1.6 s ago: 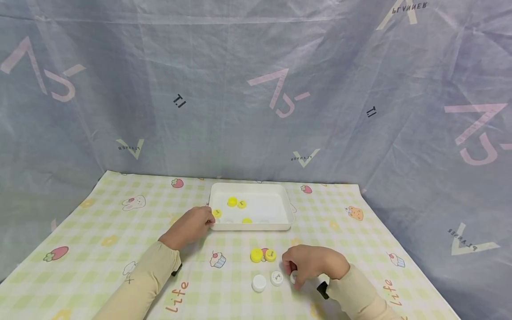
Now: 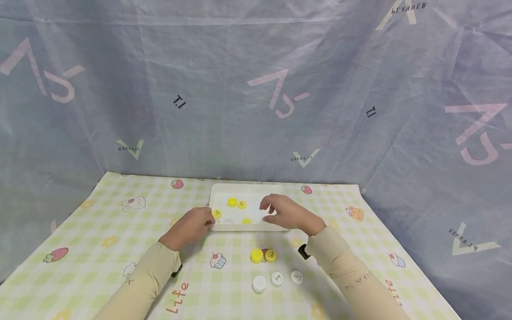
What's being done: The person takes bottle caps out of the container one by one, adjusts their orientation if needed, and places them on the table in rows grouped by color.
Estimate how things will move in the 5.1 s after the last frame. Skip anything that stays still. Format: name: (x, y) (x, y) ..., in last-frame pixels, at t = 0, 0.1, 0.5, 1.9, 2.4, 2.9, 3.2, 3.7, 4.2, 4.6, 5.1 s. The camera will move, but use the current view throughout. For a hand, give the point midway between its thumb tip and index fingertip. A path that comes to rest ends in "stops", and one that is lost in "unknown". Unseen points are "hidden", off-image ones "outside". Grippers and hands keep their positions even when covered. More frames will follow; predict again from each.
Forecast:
yellow bottle cap: (246, 221) (246, 221) (246, 221) (246, 221) (254, 218) (272, 220) (283, 236) (285, 252) stops
right hand: (262, 216) (261, 213) (254, 214) (245, 224) (252, 219) (270, 222) (282, 239) (287, 254) (285, 256) (285, 257) (283, 251)

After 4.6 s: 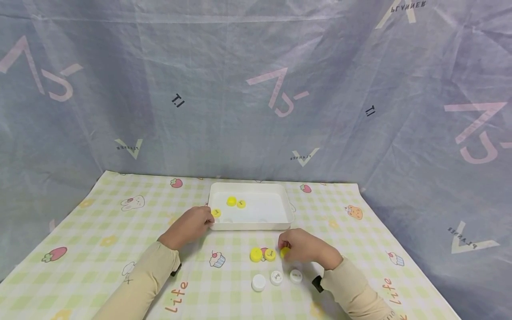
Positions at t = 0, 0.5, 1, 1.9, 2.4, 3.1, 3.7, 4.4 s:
white bottle cap with green logo: (262, 220) (262, 220) (262, 220) hidden hidden hidden (288, 220) (309, 259)
right hand: (284, 256) (282, 250) (267, 225) (260, 222) (258, 225) (261, 221) (284, 221) (310, 263)

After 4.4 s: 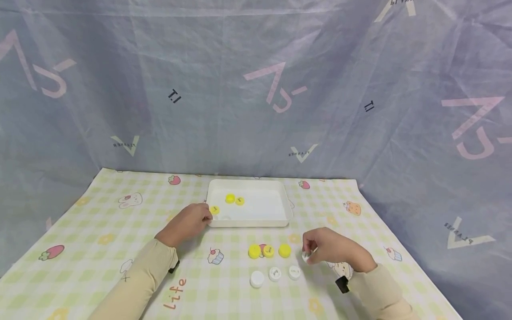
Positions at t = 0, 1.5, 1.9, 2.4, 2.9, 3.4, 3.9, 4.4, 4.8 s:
white bottle cap with green logo: (307, 255) (308, 274) stops
right hand: (308, 259) (310, 277) (292, 251) (256, 214) (237, 212) (223, 218) (224, 221) (225, 219) (230, 216)

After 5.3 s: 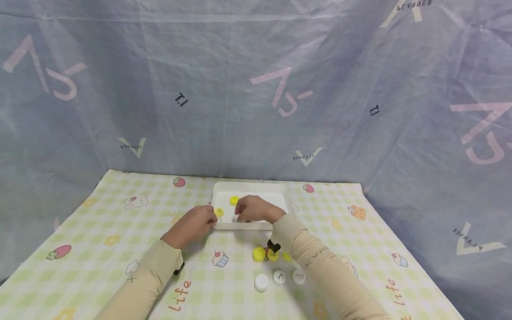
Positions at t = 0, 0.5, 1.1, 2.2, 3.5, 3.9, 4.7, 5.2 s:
white bottle cap: (236, 218) (256, 213) (311, 241) (328, 276) stops
right hand: (237, 219) (253, 214) (311, 244) (331, 281) (329, 280) (318, 261) (248, 198) (241, 198)

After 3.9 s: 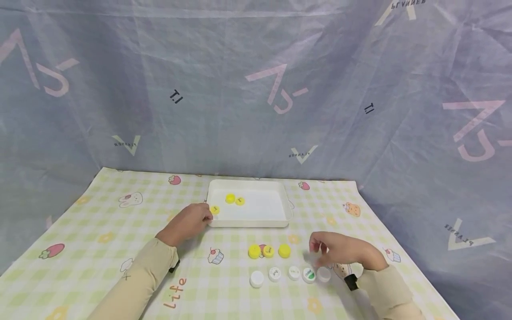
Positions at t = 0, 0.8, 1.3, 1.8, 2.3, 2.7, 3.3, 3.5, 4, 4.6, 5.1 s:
yellow bottle cap with print: (240, 201) (240, 201) (240, 201) (238, 201) (238, 201) (242, 197) (273, 206) (292, 225) (300, 249) stops
right hand: (313, 257) (244, 196) (237, 196) (238, 202) (238, 202) (241, 199) (273, 209) (291, 228) (301, 251) (300, 256) (300, 257)

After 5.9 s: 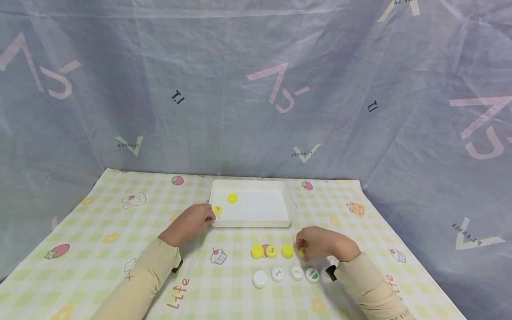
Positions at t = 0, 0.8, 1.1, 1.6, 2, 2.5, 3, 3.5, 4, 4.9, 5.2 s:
yellow bottle cap: (232, 198) (232, 198) (232, 198) (232, 198) (231, 201) (233, 204) (236, 198) (242, 198) (285, 205) (317, 243) (318, 251)
right hand: (302, 258) (263, 202) (244, 195) (233, 199) (233, 204) (234, 207) (235, 202) (238, 201) (282, 208) (322, 246) (322, 255)

